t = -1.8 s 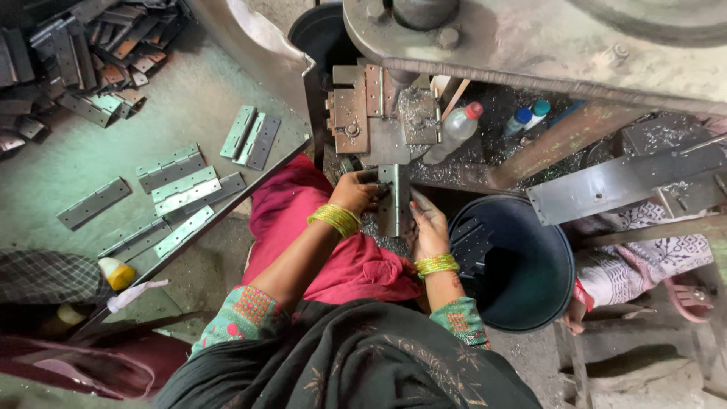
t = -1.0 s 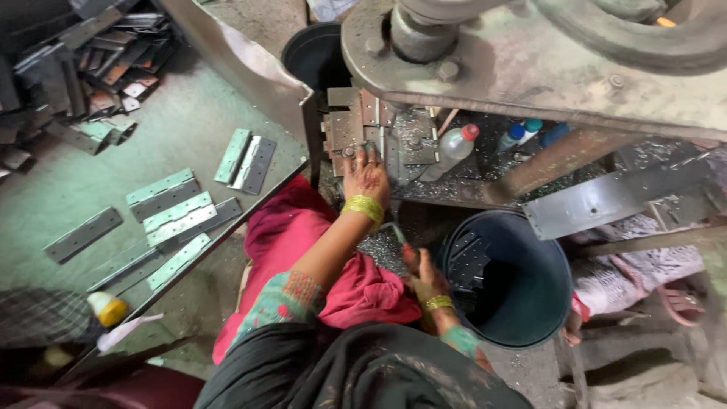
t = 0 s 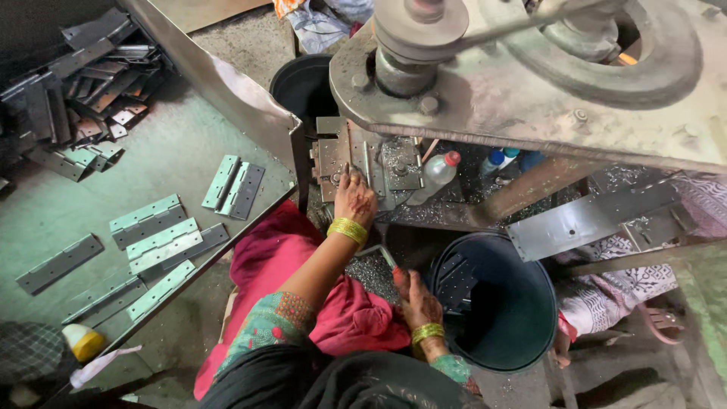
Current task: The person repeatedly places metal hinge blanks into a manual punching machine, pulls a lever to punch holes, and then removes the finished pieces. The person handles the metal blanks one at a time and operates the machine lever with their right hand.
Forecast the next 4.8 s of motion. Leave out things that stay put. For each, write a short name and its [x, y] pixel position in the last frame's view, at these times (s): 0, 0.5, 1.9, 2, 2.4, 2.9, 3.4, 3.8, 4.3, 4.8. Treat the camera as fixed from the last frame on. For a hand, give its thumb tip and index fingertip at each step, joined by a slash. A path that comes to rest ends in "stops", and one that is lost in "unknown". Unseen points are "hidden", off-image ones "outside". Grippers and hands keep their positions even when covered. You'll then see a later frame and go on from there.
metal hinge: [366, 165] [366, 163] [396, 179] [363, 194] [373, 184] [368, 164] [370, 151] [365, 141] [368, 134] [368, 134]
left hand: [366, 190]/[360, 192] [368, 190]/[364, 185] [392, 204]/[397, 191] [392, 186]/[389, 177] [370, 210]/[366, 187] [372, 192]/[366, 180] [370, 178]/[364, 169] [365, 167]/[362, 148] [351, 215]/[370, 196] [334, 286]/[344, 265]
right hand: [401, 295]/[413, 268] [397, 296]/[410, 266] [406, 290]/[418, 257] [407, 289]/[418, 257] [412, 290]/[423, 258] [415, 295]/[426, 263] [416, 295]/[425, 266] [411, 297]/[422, 268] [397, 282]/[412, 246] [326, 270]/[325, 262]

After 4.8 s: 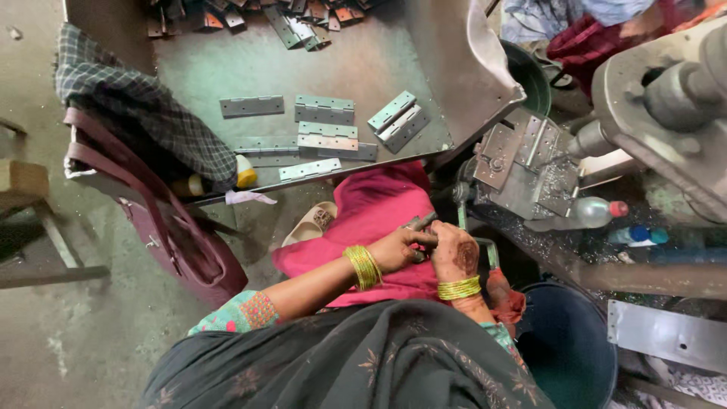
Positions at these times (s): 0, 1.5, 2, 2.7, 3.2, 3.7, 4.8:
machine lever with red grip: [498, 286] [477, 292] [475, 287] [477, 290] [480, 290] [485, 289] [479, 286]
metal hinge: [534, 144] [534, 144] [534, 144] [532, 127] hidden hidden hidden
metal hinge: [327, 137] [519, 187] [525, 185] [521, 171] [526, 168] [531, 149] [524, 191]
left hand: [424, 254]/[444, 242] [496, 204]/[500, 186] [500, 202]/[503, 185] [497, 192]/[496, 178] [500, 190]/[497, 180] [506, 171]/[503, 159] [505, 210]/[508, 196]
right hand: [428, 236]/[432, 230] [467, 308]/[490, 297] [461, 302]/[487, 298] [466, 307]/[492, 301] [467, 309]/[487, 304] [470, 313]/[489, 307] [463, 300]/[491, 293]

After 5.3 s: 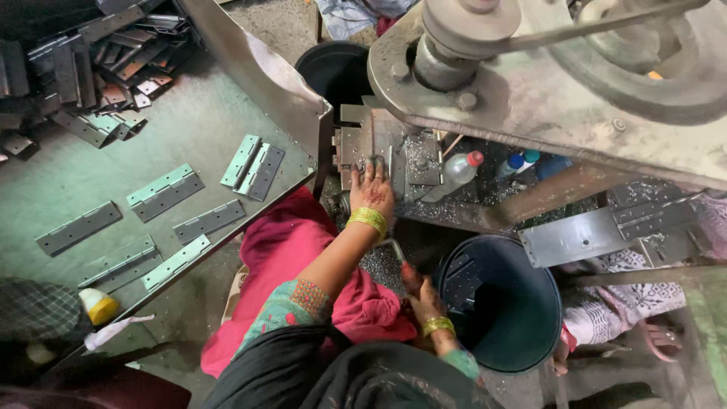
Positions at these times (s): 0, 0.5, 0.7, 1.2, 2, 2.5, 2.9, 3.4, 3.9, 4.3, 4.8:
machine lever with red grip: [409, 275] [413, 275] [416, 274] [421, 267] [414, 276] [422, 269] [410, 275] stops
metal hinge: [390, 169] [389, 155] [389, 156] [389, 143] [386, 130] stops
metal hinge: [209, 222] [209, 222] [209, 222] [209, 222] [209, 222] [218, 210] [288, 186] [389, 231] [390, 191] [390, 166] [389, 165]
left hand: [387, 193]/[385, 169] [387, 176]/[378, 159] [391, 186]/[382, 177] [389, 175]/[384, 172] [386, 162]/[386, 152] [211, 210]/[212, 199] [296, 199]/[293, 170] [378, 214]/[380, 203] [387, 208]/[383, 193] [392, 186]/[389, 169] [389, 189]/[385, 175]
right hand: [406, 294]/[428, 271] [409, 294]/[430, 273] [415, 294]/[432, 276] [418, 293]/[435, 277] [407, 290]/[424, 276] [415, 282]/[439, 262] [344, 246]/[354, 204] [402, 236]/[400, 220] [411, 294]/[432, 271] [407, 294]/[427, 271] [407, 289]/[427, 266]

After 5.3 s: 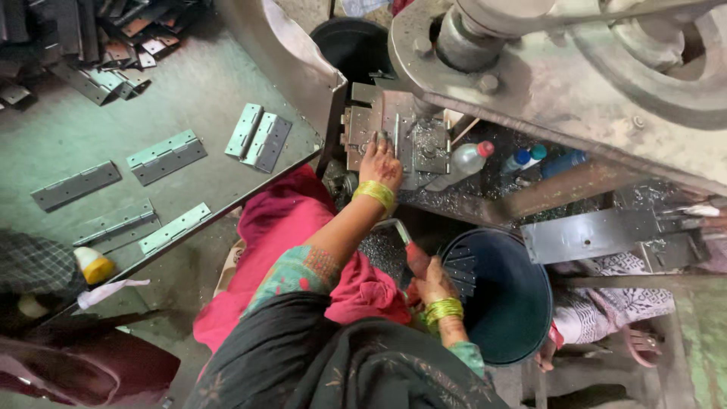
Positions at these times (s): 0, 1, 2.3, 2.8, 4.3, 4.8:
metal hinge: [395, 135] [396, 113] [395, 150] [394, 139] [400, 112] [400, 112]
left hand: [395, 162]/[391, 149] [395, 132]/[391, 118] [394, 175]/[389, 163] [395, 174]/[390, 164] [272, 145]/[263, 133] [243, 152]/[239, 143]

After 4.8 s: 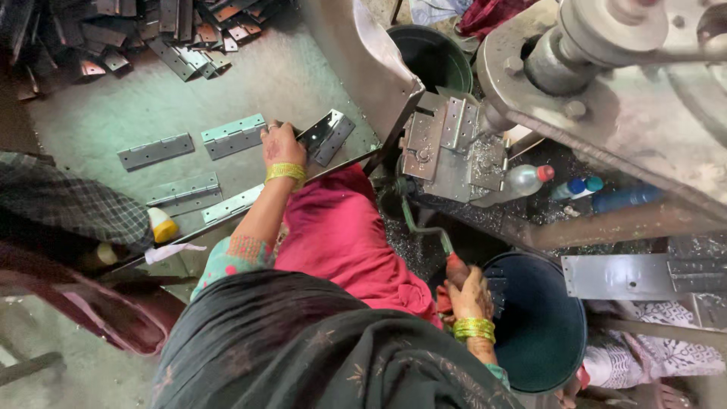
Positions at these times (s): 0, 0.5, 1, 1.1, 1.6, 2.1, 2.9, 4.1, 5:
machine lever with red grip: [457, 270] [451, 266] [439, 274] [442, 275] [449, 274] [454, 272] [459, 260] [455, 266] [450, 274]
metal hinge: [318, 131] [448, 175] [448, 162] [449, 162] [448, 148] [452, 129] [445, 195] [448, 154] [455, 138]
left hand: [300, 141]/[298, 132] [443, 206]/[449, 186] [440, 185]/[439, 167] [441, 184]/[438, 169] [444, 174]/[442, 161] [447, 150]/[446, 130] [437, 200]/[447, 186] [442, 179]/[440, 159] [442, 164]/[443, 148]
right hand: [445, 285]/[469, 270] [442, 289]/[471, 264] [426, 284]/[454, 265] [434, 290]/[460, 271] [443, 292]/[463, 277] [446, 299]/[465, 283] [456, 280]/[478, 266] [450, 295]/[474, 277] [442, 293]/[467, 276]

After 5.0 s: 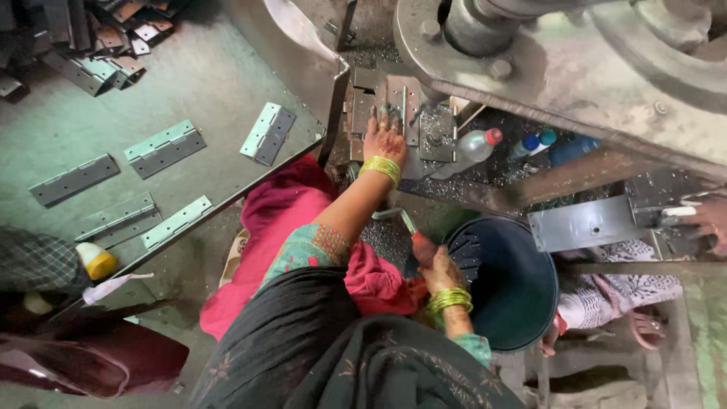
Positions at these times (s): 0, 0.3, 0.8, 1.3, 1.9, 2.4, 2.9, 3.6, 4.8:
machine lever with red grip: [423, 248] [423, 250] [424, 247] [424, 245] [430, 235] [438, 242] [426, 240] [419, 243] [424, 246]
metal hinge: [403, 111] [404, 109] [403, 98] [401, 126] [243, 127] [235, 137] stops
metal hinge: [165, 149] [165, 149] [165, 149] [165, 149] [165, 149] [185, 143] [202, 143] [402, 138] [403, 105]
left hand: [395, 139]/[394, 123] [398, 132]/[396, 117] [402, 118]/[396, 105] [406, 168]/[396, 142] [245, 130]/[245, 122] [172, 142]/[157, 126] [208, 153]/[199, 140] [390, 169]/[390, 157] [390, 132]/[392, 111]
right hand: [418, 268]/[440, 247] [417, 271]/[440, 249] [422, 272]/[442, 248] [423, 267]/[442, 251] [425, 256]/[444, 241] [431, 261]/[451, 244] [421, 259]/[440, 244] [417, 264]/[435, 247] [420, 273]/[438, 254]

